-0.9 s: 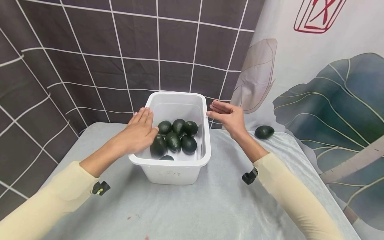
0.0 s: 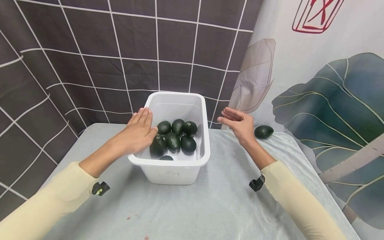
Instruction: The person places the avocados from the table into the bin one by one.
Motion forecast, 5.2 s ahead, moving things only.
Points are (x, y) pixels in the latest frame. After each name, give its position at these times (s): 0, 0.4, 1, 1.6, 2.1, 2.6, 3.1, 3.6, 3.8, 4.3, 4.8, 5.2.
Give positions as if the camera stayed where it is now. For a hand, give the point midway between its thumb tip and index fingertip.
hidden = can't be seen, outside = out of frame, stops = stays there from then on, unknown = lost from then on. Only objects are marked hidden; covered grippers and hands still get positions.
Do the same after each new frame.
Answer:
right hand: (225, 114) (229, 117) (241, 117) (256, 117) (269, 118) (271, 122) (272, 128) (274, 130) (272, 131) (273, 132) (274, 128) (273, 127)

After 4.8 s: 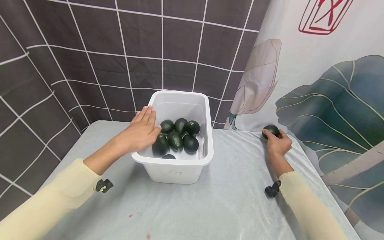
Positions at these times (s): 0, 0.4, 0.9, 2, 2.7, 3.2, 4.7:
dark green avocado: (271, 131) (270, 131) (264, 128) (244, 117) (231, 109) (220, 104) (201, 105)
right hand: (277, 129) (276, 128) (269, 125) (247, 115) (235, 108) (224, 103) (203, 104)

